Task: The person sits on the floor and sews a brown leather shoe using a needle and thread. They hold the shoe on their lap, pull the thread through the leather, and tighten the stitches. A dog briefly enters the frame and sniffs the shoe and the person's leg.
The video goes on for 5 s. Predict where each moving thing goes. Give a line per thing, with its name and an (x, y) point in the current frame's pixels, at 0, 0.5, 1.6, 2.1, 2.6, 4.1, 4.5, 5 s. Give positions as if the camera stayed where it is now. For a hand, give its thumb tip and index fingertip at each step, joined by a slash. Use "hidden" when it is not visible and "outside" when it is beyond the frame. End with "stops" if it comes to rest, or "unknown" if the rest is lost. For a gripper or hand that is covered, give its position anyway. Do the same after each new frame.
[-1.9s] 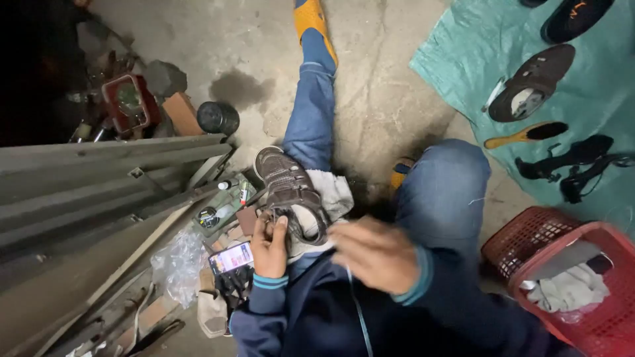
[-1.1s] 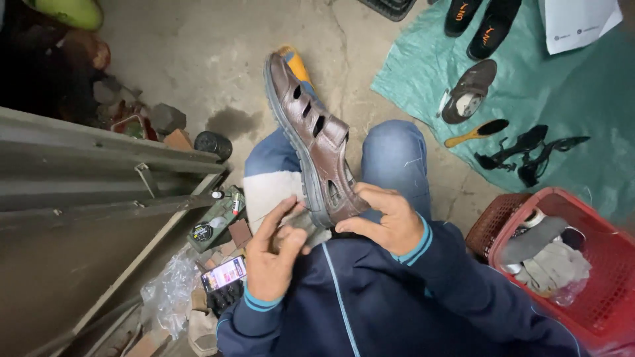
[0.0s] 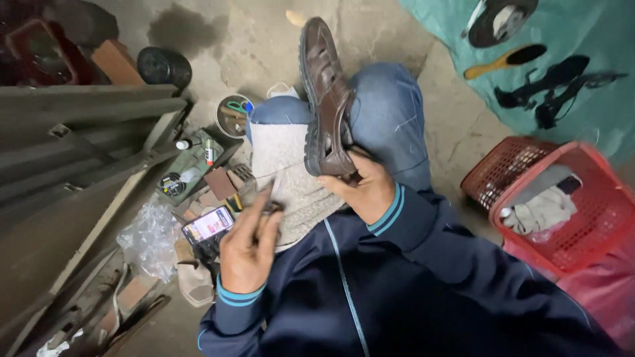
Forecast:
brown leather shoe: (327, 101) (334, 102) (332, 106) (336, 106) (338, 104) (328, 129) (335, 130) (344, 140)
sewing awl: (270, 200) (303, 191) (310, 188) (315, 181) (320, 178) (285, 198) (290, 194) (300, 192)
dark sewing thread: hidden (291, 165) (291, 165) (291, 165) (291, 165) (327, 170) (326, 170) (368, 178)
left hand: (278, 220)/(267, 190) (302, 201)/(309, 186) (303, 207)/(313, 192) (296, 202)/(318, 183) (303, 198)/(326, 178) (283, 201)/(290, 199) (288, 197)/(293, 194) (297, 193)/(301, 196)
right hand: (324, 183)/(325, 163) (330, 178)/(337, 156) (336, 181)/(339, 159) (330, 184)/(337, 164) (336, 180)/(341, 165) (356, 174)/(347, 155) (341, 175)/(337, 163) (412, 190)/(398, 199)

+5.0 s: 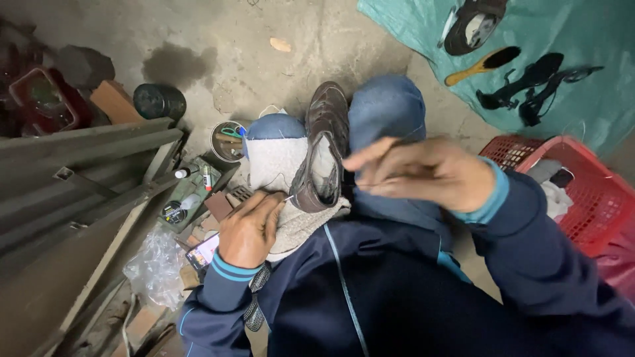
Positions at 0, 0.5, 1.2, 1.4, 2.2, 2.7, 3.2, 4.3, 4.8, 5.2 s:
sewing awl: (285, 199) (286, 197) (289, 200) (289, 201) (230, 251) (250, 221) (302, 204) (270, 219) (286, 226) (180, 297)
dark sewing thread: (343, 178) (272, 176) (271, 178) (271, 178) (277, 225) (285, 178) (299, 178) (291, 204) (301, 202) (268, 228)
left hand: (282, 201)/(286, 204) (289, 196)/(284, 201) (296, 201)/(282, 203) (298, 204)/(282, 208) (253, 250)/(219, 265) (276, 210)/(269, 222) (300, 190)/(307, 185) (267, 203)/(263, 209) (305, 217)/(305, 222) (197, 285)/(200, 292)
right hand: (383, 185)/(371, 194) (327, 180)/(310, 173) (333, 186)/(322, 178) (331, 187)/(317, 178) (363, 184)/(347, 184) (423, 142)/(427, 121) (334, 209)/(351, 155) (315, 205)/(323, 155) (352, 181)/(336, 162) (361, 181)/(378, 192)

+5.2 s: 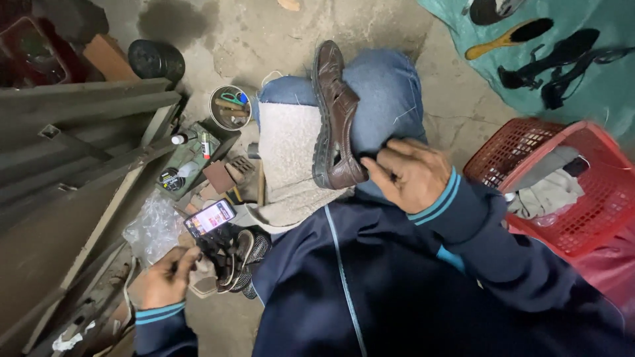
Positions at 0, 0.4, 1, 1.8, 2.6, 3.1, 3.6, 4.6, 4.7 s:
brown leather shoe: (334, 117) (334, 117) (334, 117) (347, 103) (341, 111) (332, 111) (335, 110) stops
sewing awl: (177, 266) (177, 261) (260, 210) (327, 207) (307, 215) (304, 208) (304, 203) (348, 238) (346, 237)
dark sewing thread: (268, 202) (385, 137) (378, 155) (425, 134) (415, 143) (273, 194) (278, 187) (295, 197) (295, 197)
left hand: (194, 254)/(197, 261) (184, 256)/(178, 268) (284, 199)/(262, 165) (340, 208)/(350, 204) (319, 210)/(332, 198) (323, 194)/(325, 178) (322, 189)/(324, 179) (344, 231)/(354, 211) (338, 233)/(351, 213)
right hand: (369, 158)/(387, 171) (418, 133)/(423, 139) (506, 100)/(475, 148) (522, 52)/(507, 79) (492, 112)/(490, 114) (333, 172)/(322, 167) (353, 164)/(345, 170) (330, 173)/(328, 171) (332, 172)/(329, 169)

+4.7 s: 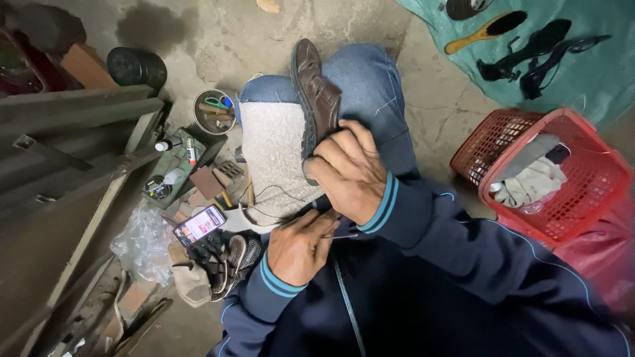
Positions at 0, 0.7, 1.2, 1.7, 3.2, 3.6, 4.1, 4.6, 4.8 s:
brown leather shoe: (317, 109) (311, 114) (309, 94) (315, 110) (316, 94) stops
sewing awl: (333, 237) (252, 226) (286, 205) (286, 198) (225, 175) (292, 165) (295, 162) (293, 161) (293, 156)
dark sewing thread: (278, 198) (285, 196) hidden hidden (281, 122) stops
left hand: (325, 233)/(337, 212) (271, 209)/(262, 186) (313, 188)/(298, 167) (315, 184)/(297, 166) (237, 179)/(226, 171) (282, 196)/(285, 172) (284, 194)/(287, 168) (277, 194)/(286, 165) (271, 189)/(287, 154)
right hand: (314, 171)/(312, 168) (316, 144)/(314, 131) (299, 141)/(307, 142) (327, 186)/(333, 157) (295, 159)/(307, 137) (315, 165)/(319, 153) (318, 165)/(318, 149) (311, 164)/(313, 143) (309, 163)/(313, 139)

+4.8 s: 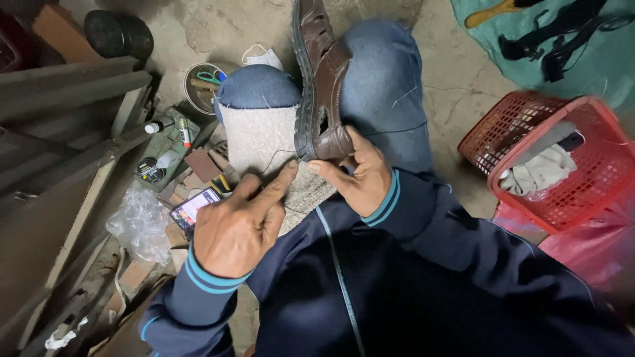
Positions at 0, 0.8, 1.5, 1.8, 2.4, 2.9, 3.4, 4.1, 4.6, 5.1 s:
brown leather shoe: (322, 79) (325, 77) (323, 76) (324, 78) (318, 101) (326, 105) (316, 103) (322, 95) stops
sewing awl: (297, 164) hidden hidden hidden (258, 175) (268, 173) (271, 167) (267, 168) (270, 167) (274, 169)
dark sewing thread: (278, 155) (278, 155) (278, 155) (305, 158) (362, 164) (329, 156) (286, 207) (287, 200) stops
left hand: (272, 200)/(289, 162) (291, 189)/(302, 145) (297, 178)/(316, 151) (294, 170)/(308, 154) (261, 178)/(262, 182) (272, 173)/(264, 185) (273, 170)/(269, 171) (269, 169)/(272, 175) (273, 168)/(273, 174) (278, 169)/(274, 177)
right hand: (314, 169)/(319, 141) (317, 164)/(321, 140) (300, 165)/(319, 127) (299, 164)/(323, 134) (380, 168)/(364, 167) (337, 159)/(324, 153) (314, 150)/(303, 151) (301, 152)/(290, 150) (301, 160)/(290, 155) (314, 161)/(301, 156)

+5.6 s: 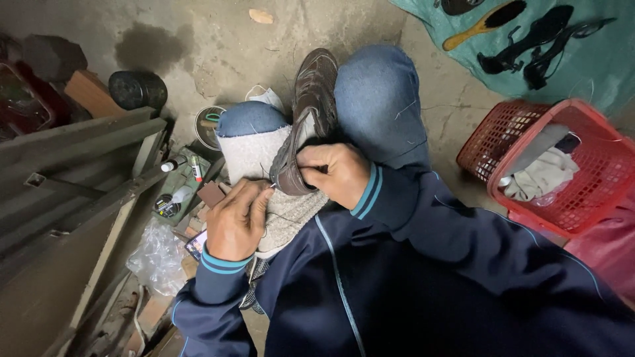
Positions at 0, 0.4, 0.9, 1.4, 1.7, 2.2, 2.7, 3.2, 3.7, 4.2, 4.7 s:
brown leather shoe: (309, 121) (308, 123) (305, 130) (288, 159) (286, 157) (298, 151) (299, 150) (293, 144) (295, 144) (299, 144) (290, 147)
sewing awl: (271, 186) (273, 188) (273, 187) (260, 197) (253, 203) (242, 212) (244, 214) stops
dark sewing thread: (282, 216) (284, 218) (319, 165) (280, 200) (248, 211) (245, 190) (267, 192) (242, 188) (250, 191) (250, 192) (280, 191)
left hand: (273, 188)/(271, 196) (274, 188)/(271, 199) (274, 186)/(271, 200) (236, 217)/(240, 212) (240, 220)/(243, 215) (246, 214)/(248, 209) (246, 219)/(247, 211) (244, 219)/(248, 213) (248, 217)/(251, 215) (251, 218)/(253, 223) (249, 221)/(253, 221)
right hand: (298, 172)/(287, 164) (304, 177)/(289, 165) (337, 167)/(330, 161) (305, 223)/(296, 216) (261, 237)/(259, 215) (270, 225)/(261, 210) (302, 176)/(305, 152) (269, 203)/(266, 196) (275, 199)/(274, 200) (279, 205)/(278, 203) (301, 197)/(294, 198)

